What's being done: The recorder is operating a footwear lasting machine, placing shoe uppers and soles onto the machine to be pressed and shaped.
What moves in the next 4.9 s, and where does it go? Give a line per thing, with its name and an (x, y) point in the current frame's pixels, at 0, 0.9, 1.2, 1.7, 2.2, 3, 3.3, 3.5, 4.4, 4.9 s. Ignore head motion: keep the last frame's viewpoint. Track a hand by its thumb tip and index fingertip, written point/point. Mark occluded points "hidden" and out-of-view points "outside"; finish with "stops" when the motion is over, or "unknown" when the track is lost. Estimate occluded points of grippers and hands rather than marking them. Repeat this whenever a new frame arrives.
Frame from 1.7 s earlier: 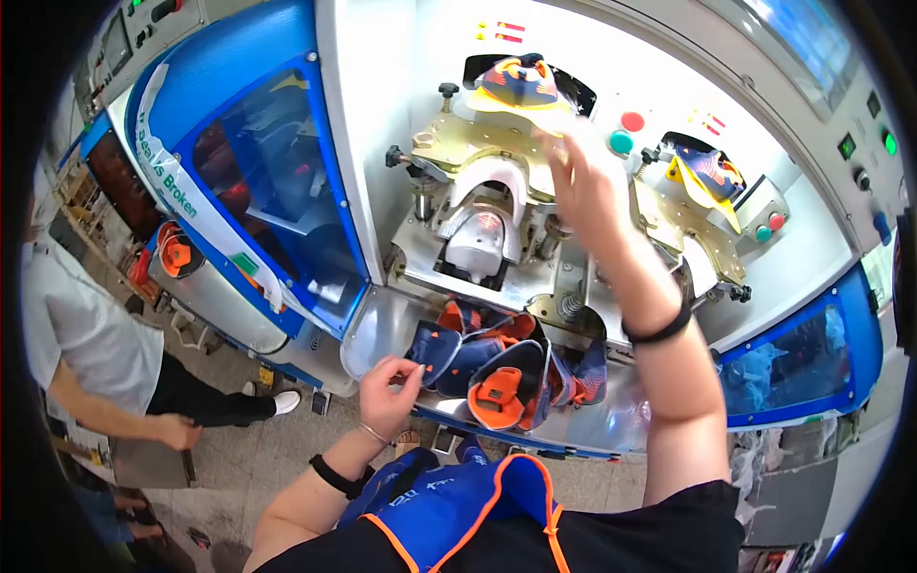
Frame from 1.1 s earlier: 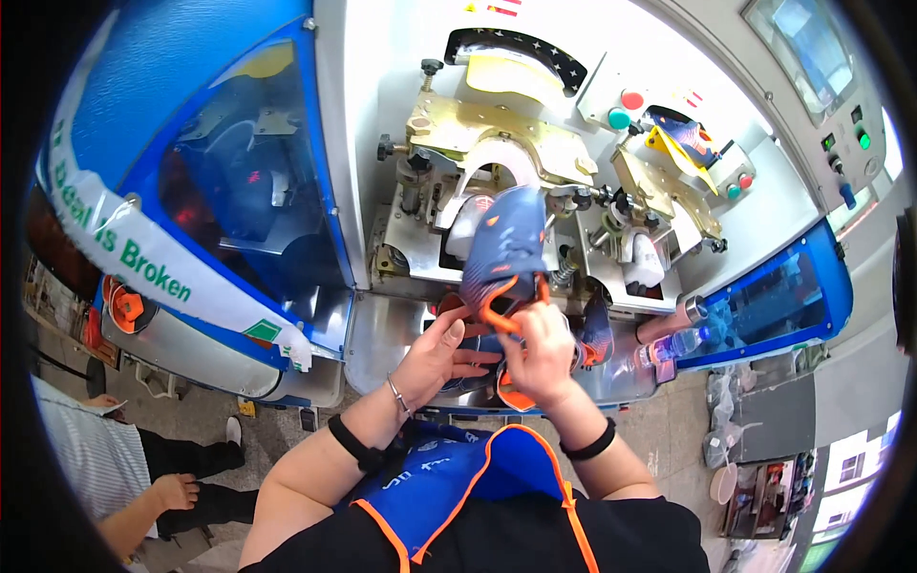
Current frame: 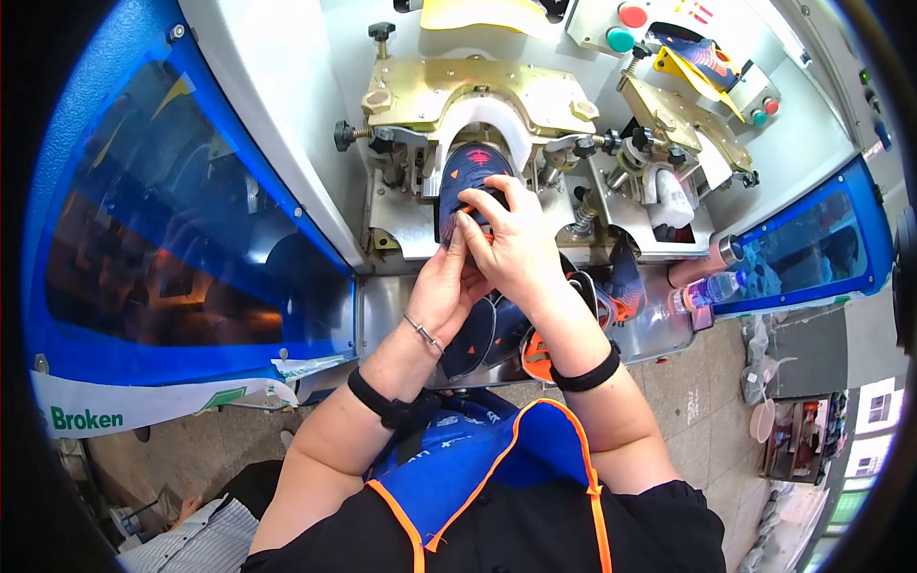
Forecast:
navy and orange shoe upper: (698, 57) (698, 57) (698, 57) (698, 57) (698, 57) (698, 57) (698, 57) (698, 57) (690, 245) (676, 209)
navy and orange shoe upper: (619, 286) (619, 286) (613, 278) (599, 301) (527, 270) outside outside stops
left hand: (454, 223)/(480, 224) (439, 248)/(466, 250) (427, 264)/(463, 279) (595, 329)/(586, 334) (510, 278)/(519, 241) (402, 318)/(444, 298) (405, 315)/(445, 302) (454, 296)/(493, 292) (637, 316)/(646, 321) (665, 230)/(669, 236)
right hand: (464, 220)/(468, 198) (448, 255)/(467, 211) (612, 285)/(626, 268) (670, 333)/(655, 325) (589, 371)/(597, 344) outside (532, 27)/(566, 13) (557, 87)/(582, 80) (689, 282)/(696, 278) (692, 245)/(701, 223)

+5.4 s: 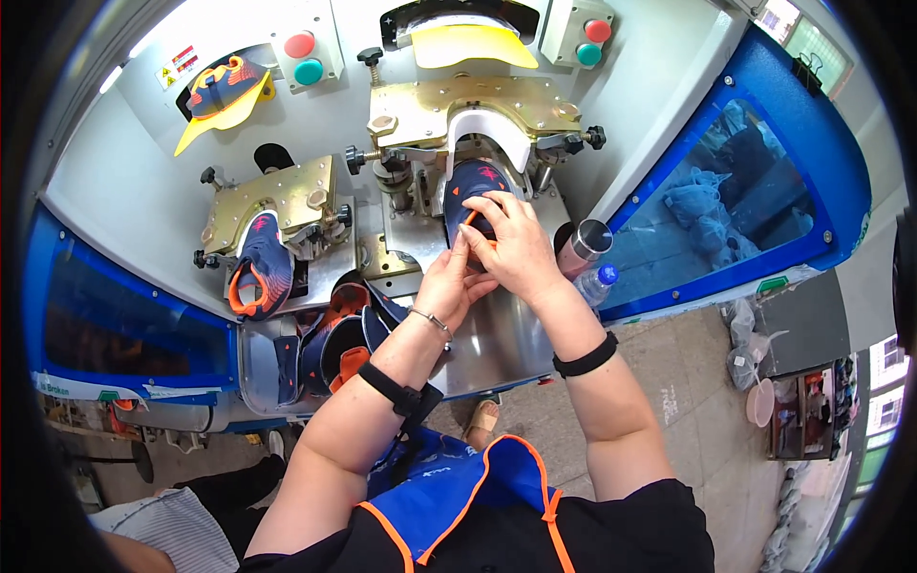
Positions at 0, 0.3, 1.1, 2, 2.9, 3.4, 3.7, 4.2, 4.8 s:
navy and orange shoe upper: (351, 354) (351, 354) (351, 354) (388, 325) (455, 23) stops
navy and orange shoe upper: hidden hidden hidden (349, 372) (349, 372) (349, 372) (349, 372) (385, 345) (393, 325)
left hand: (457, 232)/(480, 242) (462, 230)/(482, 250) (466, 235)/(481, 259) (387, 342)/(389, 343) (339, 378)/(343, 379) (342, 369)/(347, 375) (294, 349)/(298, 354) (362, 366)/(346, 355) (389, 373)/(357, 346)
right hand: (467, 232)/(474, 204) (470, 231)/(476, 206) (474, 232)/(482, 210) (425, 356)/(442, 337) (521, 16)/(543, 13) (563, 83)/(569, 89) (419, 316)/(428, 325) (412, 334)/(425, 296) (396, 312)/(398, 270)

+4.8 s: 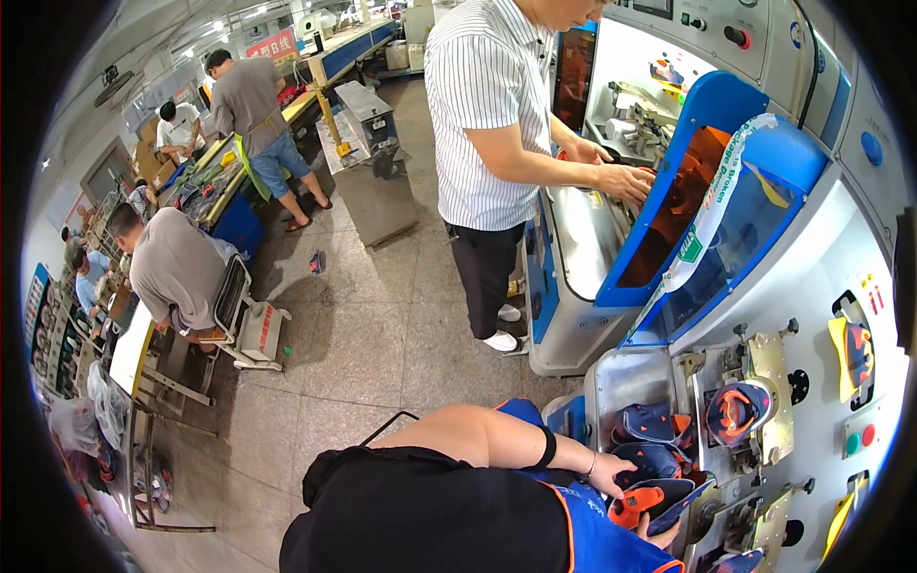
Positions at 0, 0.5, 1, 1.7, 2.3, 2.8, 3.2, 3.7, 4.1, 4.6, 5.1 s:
navy and orange shoe upper: (656, 506) (684, 527) (688, 448) (637, 540) (637, 549) stops
navy and orange shoe upper: (645, 423) (645, 423) (642, 421) (640, 420) (626, 442) (609, 431) (661, 443) (685, 475) (686, 484) (675, 394) (663, 399)
left hand: (617, 500)/(636, 465) (626, 503)/(636, 484) (674, 423)/(686, 434) (628, 436)/(642, 399) (622, 420)/(627, 409) (591, 428)/(618, 409) (619, 425)/(639, 415) (645, 471)/(659, 465) (655, 461)/(669, 455) (617, 410)/(634, 388) (624, 410)/(622, 391)
right hand: (656, 498)/(689, 499) (644, 481)/(687, 480) (635, 495)/(673, 499) (595, 555)/(607, 563) (622, 569)/outside (589, 467)/(625, 454) (634, 469)/(649, 456) (674, 498)/(684, 486) (681, 502)/(689, 489) (705, 446)/(715, 439) (784, 425)/(802, 418)

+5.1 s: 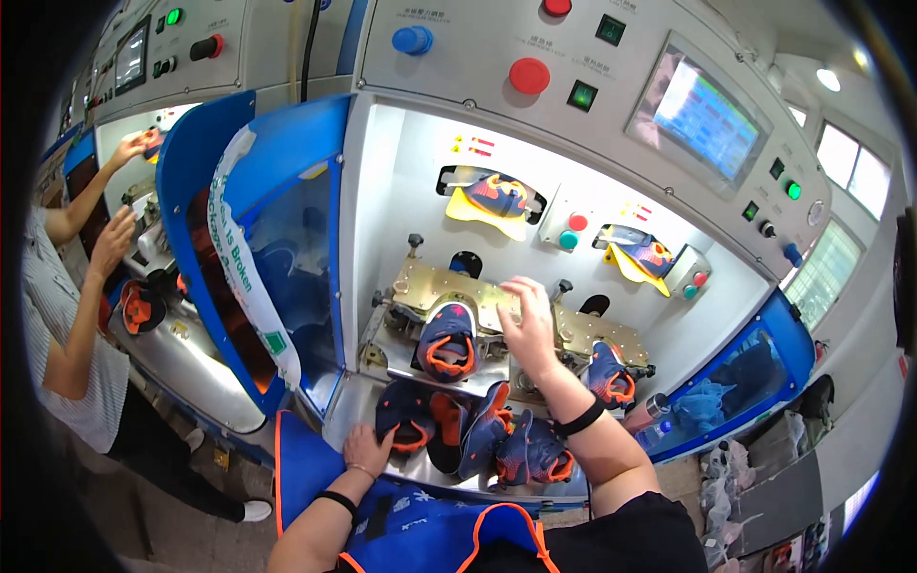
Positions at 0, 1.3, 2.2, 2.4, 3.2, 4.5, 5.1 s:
navy and orange shoe upper: (449, 342) (449, 342) (367, 411) (352, 411) stops
navy and orange shoe upper: (497, 195) (497, 195) (497, 195) (497, 195) (434, 357) (447, 331) (447, 334)
navy and orange shoe upper: (405, 415) (435, 439) stops
left hand: (393, 435)/(374, 428) (393, 442)/(378, 447) (418, 480)/(418, 463) (410, 491)/(406, 474) (412, 401)/(435, 409) (419, 344)/(441, 351) (417, 348)/(438, 357)
right hand: (502, 307)/(509, 286) (504, 291)/(517, 273) (366, 447)/(372, 433) (370, 427)/(372, 415) (427, 386)/(437, 379) (430, 361)/(434, 328) (428, 367)/(433, 334)

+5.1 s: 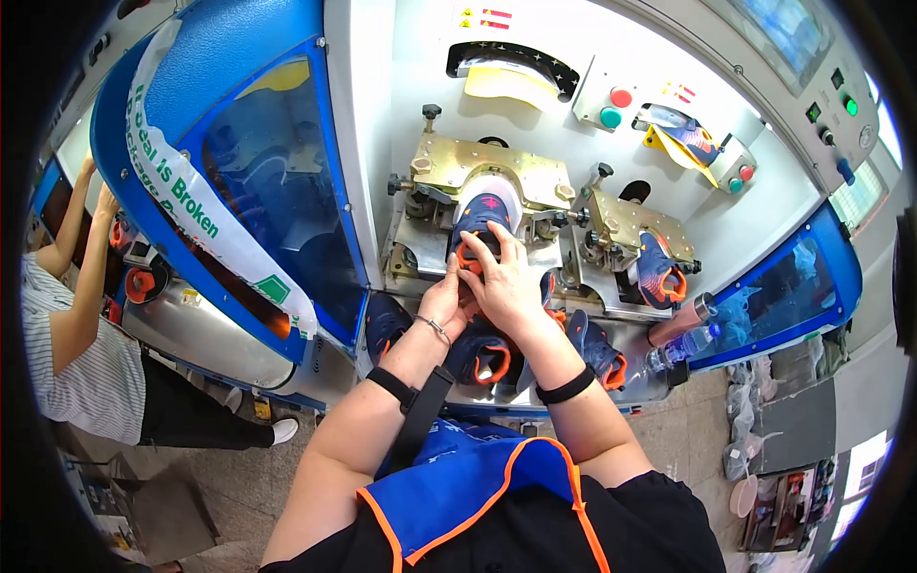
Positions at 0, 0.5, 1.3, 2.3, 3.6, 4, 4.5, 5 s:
navy and orange shoe upper: (659, 271) (659, 271) (659, 271) hidden (619, 366) (633, 371) stops
navy and orange shoe upper: (689, 139) (689, 139) (689, 139) (689, 139) (689, 139) (699, 144) (681, 232) (659, 265)
navy and orange shoe upper: (598, 351) (598, 351) (598, 351) (598, 351) (587, 351) (613, 352) (614, 362) (614, 362)
navy and orange shoe upper: (479, 354) (479, 354) (541, 295) (522, 71) stops
left hand: (448, 253)/(473, 260) (449, 261)/(472, 271) (445, 260)/(467, 273) (438, 266)/(459, 277) (590, 404)/(594, 385) (610, 397)/(610, 384) (604, 354)/(604, 354) (646, 281)/(651, 290)
right hand: (465, 274)/(467, 235) (469, 289)/(473, 245) (577, 341)/(572, 315) (588, 164)/(602, 156) (629, 384)/(642, 373) (717, 169)/(720, 158) (669, 277)/(679, 273) (664, 294)/(674, 271)

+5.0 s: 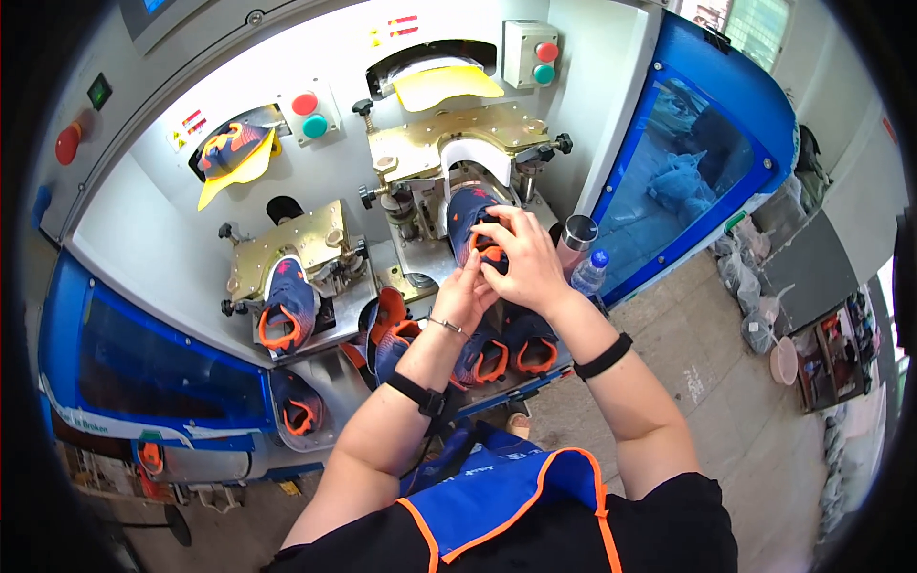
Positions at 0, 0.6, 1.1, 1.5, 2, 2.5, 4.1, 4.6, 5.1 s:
navy and orange shoe upper: (480, 355) (480, 355) (480, 355) (480, 355) (480, 355) (466, 339) (427, 69) stops
navy and orange shoe upper: (394, 348) (394, 348) (394, 348) (394, 348) (394, 348) (403, 354) (369, 373) (359, 375) (359, 375)
left hand: (471, 252)/(492, 254) (471, 251)/(488, 259) (470, 253)/(488, 264) (470, 255)/(488, 269) (453, 264)/(472, 277) (389, 334)/(407, 345) (347, 384)/(357, 389) (347, 395)/(341, 379) (356, 394)/(343, 359)
right hand: (489, 260)/(485, 230) (471, 240)/(469, 224) (471, 242)/(470, 231) (473, 245)/(471, 232) (487, 274)/(484, 253) (503, 363)/(504, 343) (394, 346)/(388, 339) (382, 454)/(364, 427) (389, 492)/(323, 449)

